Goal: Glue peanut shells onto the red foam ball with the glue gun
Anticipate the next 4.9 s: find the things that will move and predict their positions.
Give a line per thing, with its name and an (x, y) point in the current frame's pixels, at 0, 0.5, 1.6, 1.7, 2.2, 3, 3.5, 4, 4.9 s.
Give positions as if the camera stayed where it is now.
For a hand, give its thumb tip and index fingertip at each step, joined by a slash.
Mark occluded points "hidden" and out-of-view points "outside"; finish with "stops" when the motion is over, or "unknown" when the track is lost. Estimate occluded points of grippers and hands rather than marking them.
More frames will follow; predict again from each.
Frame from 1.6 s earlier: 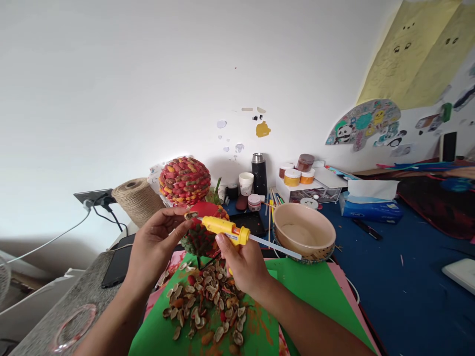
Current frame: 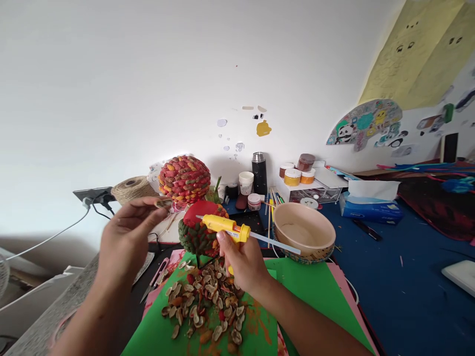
yellow hot glue gun: (226, 228) (247, 212) (240, 217) (240, 217) (240, 216) (238, 217) (235, 223) (231, 227) (229, 236)
green-painted peanut shell: (164, 204) (102, 190) hidden hidden hidden hidden hidden hidden hidden
left hand: (167, 207)/(155, 202) (111, 198)/(92, 193) (191, 217)/(194, 220) (191, 217)/(195, 220) (188, 217)/(196, 220) (185, 218)/(194, 221) (193, 220)/(195, 223) (190, 219)/(197, 220) (192, 220)/(194, 225)
right hand: (219, 230)/(219, 252) (240, 211)/(237, 234) (232, 216)/(228, 237) (232, 216)/(227, 237) (233, 215)/(227, 237) (231, 217)/(224, 238) (227, 224)/(217, 245) (225, 230)/(214, 247) (222, 242)/(215, 263)

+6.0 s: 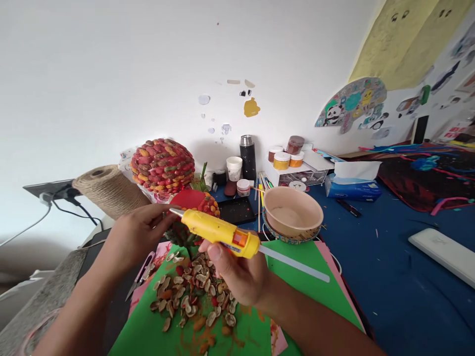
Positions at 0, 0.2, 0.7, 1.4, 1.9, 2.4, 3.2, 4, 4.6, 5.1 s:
yellow hot glue gun: (221, 233) (219, 223) (225, 206) (224, 212) (224, 212) (224, 211) (231, 206) (226, 212) (229, 218) (226, 217)
orange-painted peanut shell: hidden hidden hidden hidden hidden hidden (225, 278) (210, 225) (208, 222) (207, 228)
left hand: (173, 213)/(177, 215) (169, 209)/(174, 211) (187, 244)/(176, 264) (202, 276)/(207, 279) (206, 269)/(207, 280) (197, 259)/(204, 262) (231, 278)/(222, 276) (212, 225)/(209, 225) (209, 225)/(215, 219) (209, 234)/(212, 229)
right hand: (209, 244)/(197, 258) (206, 233)/(197, 248) (217, 210)/(212, 220) (213, 218)/(211, 229) (213, 217)/(210, 226) (212, 216)/(212, 226) (220, 208)/(216, 221) (209, 219)/(218, 231) (208, 222)/(221, 238) (209, 223)/(218, 239)

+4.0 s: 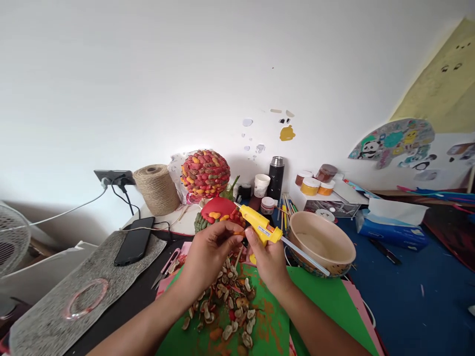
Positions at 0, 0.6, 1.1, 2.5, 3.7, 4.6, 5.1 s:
yellow hot glue gun: (260, 225) (261, 232) (260, 230) (250, 229) stops
orange-painted peanut shell: (244, 234) (241, 230) (240, 236) (222, 216) stops
left hand: (247, 234)/(242, 234) (243, 234)/(247, 230) (242, 243)/(244, 239) (228, 215)/(222, 214) (225, 212)/(220, 211) (228, 215)/(223, 214) (230, 217)/(224, 215)
right hand: (247, 228)/(248, 242) (244, 231)/(249, 250) (246, 232)/(246, 250) (248, 231)/(232, 247) (243, 234)/(235, 253) (246, 234)/(239, 253) (246, 233)/(241, 256)

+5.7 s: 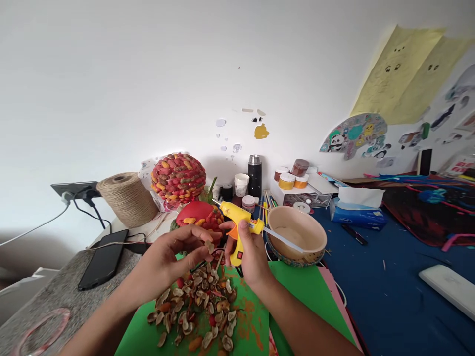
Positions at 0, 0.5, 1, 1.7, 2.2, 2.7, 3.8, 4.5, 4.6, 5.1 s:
yellow hot glue gun: (241, 219) (240, 219) (243, 216) (232, 228) stops
orange-painted peanut shell: (209, 247) (221, 260) (214, 281) (210, 237) (212, 238) stops
left hand: (211, 246)/(211, 245) (226, 259)/(223, 258) (215, 270)/(215, 278) (212, 230)/(205, 236) (215, 236)/(212, 237) (211, 233)/(213, 239) (210, 227)/(207, 249) (212, 234)/(216, 238) stops
right hand: (243, 216)/(216, 230) (242, 217)/(216, 228) (247, 213)/(219, 225) (216, 236)/(211, 239) (215, 233)/(215, 243) (215, 233)/(213, 243) (218, 232)/(222, 252) (216, 232)/(216, 252) (215, 233)/(217, 252) (212, 235)/(214, 243)

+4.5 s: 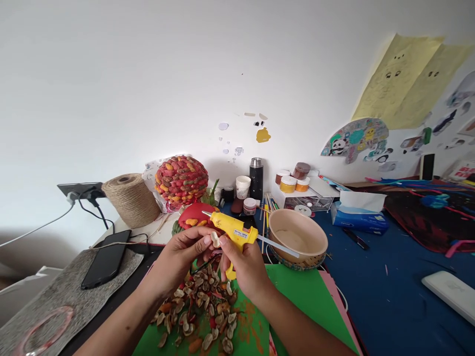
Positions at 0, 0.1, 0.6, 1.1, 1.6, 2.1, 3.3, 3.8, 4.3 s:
yellow hot glue gun: (234, 228) (233, 229) (234, 229) (235, 228) (228, 236) stops
orange-painted peanut shell: (215, 239) (215, 240) (216, 239) (212, 241) (190, 219) (197, 224) stops
left hand: (214, 235)/(218, 239) (213, 236)/(217, 240) (214, 235)/(218, 240) (213, 234)/(212, 237) (189, 215)/(190, 218) (198, 223)/(196, 220) stops
right hand: (218, 233)/(217, 253) (217, 234)/(218, 254) (213, 236)/(216, 244) (220, 232)/(213, 241) (221, 241)/(210, 253) (220, 241)/(213, 260) (220, 239)/(219, 259) stops

